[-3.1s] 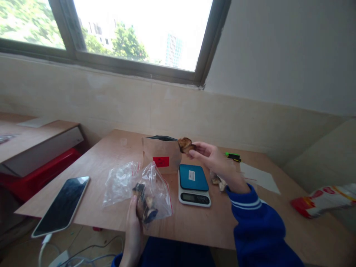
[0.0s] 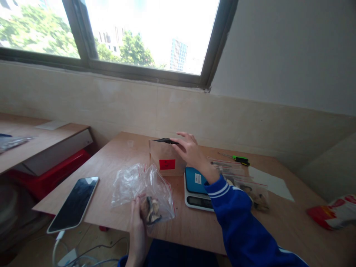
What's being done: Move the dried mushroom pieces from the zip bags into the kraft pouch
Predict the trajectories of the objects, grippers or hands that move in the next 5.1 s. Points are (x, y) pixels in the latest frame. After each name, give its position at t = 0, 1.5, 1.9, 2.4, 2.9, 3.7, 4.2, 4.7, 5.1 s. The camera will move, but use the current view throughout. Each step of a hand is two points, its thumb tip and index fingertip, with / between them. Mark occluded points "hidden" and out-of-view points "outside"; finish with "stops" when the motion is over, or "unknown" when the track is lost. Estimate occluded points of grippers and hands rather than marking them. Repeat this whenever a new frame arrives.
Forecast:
clear zip bag with red seal: (156, 197) (163, 198) (163, 198) (161, 198) (166, 196) (168, 200) (157, 197) (149, 197) (141, 195)
tan dried mushroom piece with dark tip: (155, 205) (170, 188) (182, 136) hidden hidden hidden hidden hidden hidden
dark-capped dried mushroom pieces: hidden (159, 214) (158, 214) (156, 213) (163, 211) (162, 214) (177, 178) (174, 139) (177, 145)
left hand: (136, 198)/(143, 194) (149, 197)/(154, 190) (151, 197)/(155, 195) (149, 197)/(151, 194) (154, 201)/(157, 190) (155, 201)/(153, 190) (145, 196)/(144, 186) (137, 196)/(137, 186) (129, 194)/(128, 186)
right hand: (174, 145)/(170, 140) (176, 197)/(168, 176) (186, 144)/(179, 134) (182, 147)/(170, 142) (173, 210)/(160, 190) (165, 222)/(157, 208) (180, 176)/(178, 171) (175, 140)/(175, 139) (179, 147)/(174, 142)

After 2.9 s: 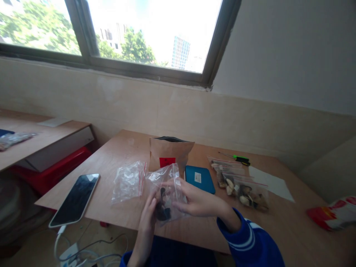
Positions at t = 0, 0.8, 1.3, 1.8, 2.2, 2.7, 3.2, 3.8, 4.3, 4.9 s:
clear zip bag with red seal: (166, 194) (168, 197) (156, 195) (149, 195) (141, 192) (130, 180) (130, 181) (131, 184) (135, 187) (135, 187)
clear zip bag with red seal: (253, 194) (253, 194) (253, 194) (253, 194) (253, 194) (253, 194) (253, 194) (264, 207) (263, 210) (186, 233)
dark-capped dried mushroom pieces: (163, 208) (162, 211) (177, 176) (174, 137) (178, 144) hidden hidden hidden hidden hidden
left hand: (154, 199)/(157, 188) (155, 199)/(153, 188) (145, 194)/(144, 184) (137, 193)/(137, 183) (129, 191)/(129, 183) (120, 173)/(113, 168) (141, 187)/(141, 180) (144, 187)/(144, 183) (180, 202)/(183, 204) (174, 208)/(174, 211)
right hand: (172, 208)/(160, 188) (164, 219)/(156, 205) (180, 175)/(178, 170) (176, 139)/(176, 137) (180, 146)/(174, 141) (181, 149)/(175, 138) (187, 153)/(188, 138) (238, 199)/(246, 190) (257, 213)/(261, 208) (200, 250)/(186, 228)

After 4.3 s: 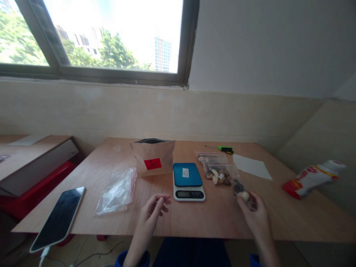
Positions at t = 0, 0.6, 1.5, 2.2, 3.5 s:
clear zip bag with red seal: (243, 191) (167, 226) (158, 216) (162, 216) (184, 209)
left hand: (164, 199)/(168, 200) (157, 205)/(160, 208) (163, 202)/(156, 218) (162, 209)/(161, 219) unknown
right hand: (237, 195)/(242, 190) (185, 239)/(169, 221) (166, 219)/(162, 215) (167, 210)/(166, 214) (202, 194)/(199, 196)

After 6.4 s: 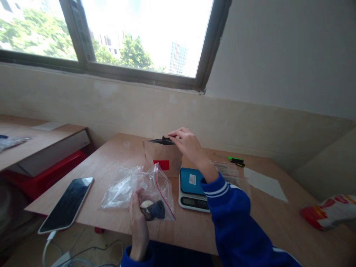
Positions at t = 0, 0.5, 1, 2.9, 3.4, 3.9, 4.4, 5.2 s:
clear zip bag with red seal: (158, 198) (151, 196) (154, 198) (149, 196) (147, 195) (147, 201) (147, 199) (122, 185)
white dried mushroom piece with dark rim: (154, 211) (151, 210) (149, 210) (142, 209) (142, 210) (141, 210) (143, 205) (166, 141)
right hand: (172, 137)/(168, 137) (166, 202)/(160, 201) (166, 211)/(163, 212) (171, 153)/(164, 150) (158, 183)/(153, 185) unknown

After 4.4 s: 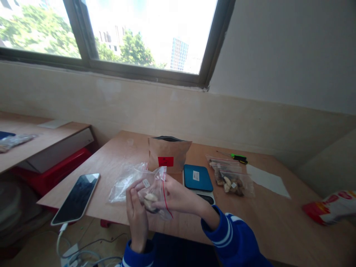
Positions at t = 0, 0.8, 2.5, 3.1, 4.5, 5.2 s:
clear zip bag with red seal: (155, 193) (129, 181) (131, 181) (127, 183) stops
clear zip bag with red seal: (235, 185) (235, 185) (238, 185) (192, 208) (181, 211) (205, 212)
white dried mushroom piece with dark rim: (150, 199) (171, 138) hidden hidden hidden hidden
left hand: (132, 189)/(140, 183) (122, 171)/(113, 166) (132, 179)/(132, 172) (167, 188)/(172, 205) (187, 203)/(178, 215) (166, 201)/(183, 213)
right hand: (150, 208)/(147, 198) (172, 141)/(170, 136) (230, 188)/(237, 183) (195, 218)/(188, 199) (185, 211)/(178, 215) (223, 199)/(214, 197)

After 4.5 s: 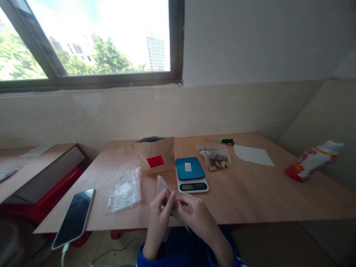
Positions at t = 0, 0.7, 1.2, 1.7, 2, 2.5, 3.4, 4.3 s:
clear zip bag with red seal: (171, 202) (194, 196) (175, 189) (170, 191) (166, 190) (148, 188) (145, 189) (143, 187)
pale tan dried mushroom piece: hidden (196, 202) (175, 201) (168, 202) (167, 201) (177, 160) hidden hidden
dark dried mushroom piece: hidden hidden hidden hidden hidden (148, 197) (146, 197) (153, 188)
left hand: (176, 194)/(171, 206) (156, 196)/(176, 204) (167, 194)/(164, 187) (159, 192)/(160, 189) (155, 191)/(158, 191) (134, 193)/(139, 187) (130, 194)/(136, 189) unknown
right hand: (176, 201)/(171, 206) (206, 181)/(201, 182) (189, 186)/(189, 181) (168, 204)/(167, 200) (169, 201)/(173, 200) (180, 161)/(181, 159) (157, 151)/(150, 145) (155, 189)/(151, 187)

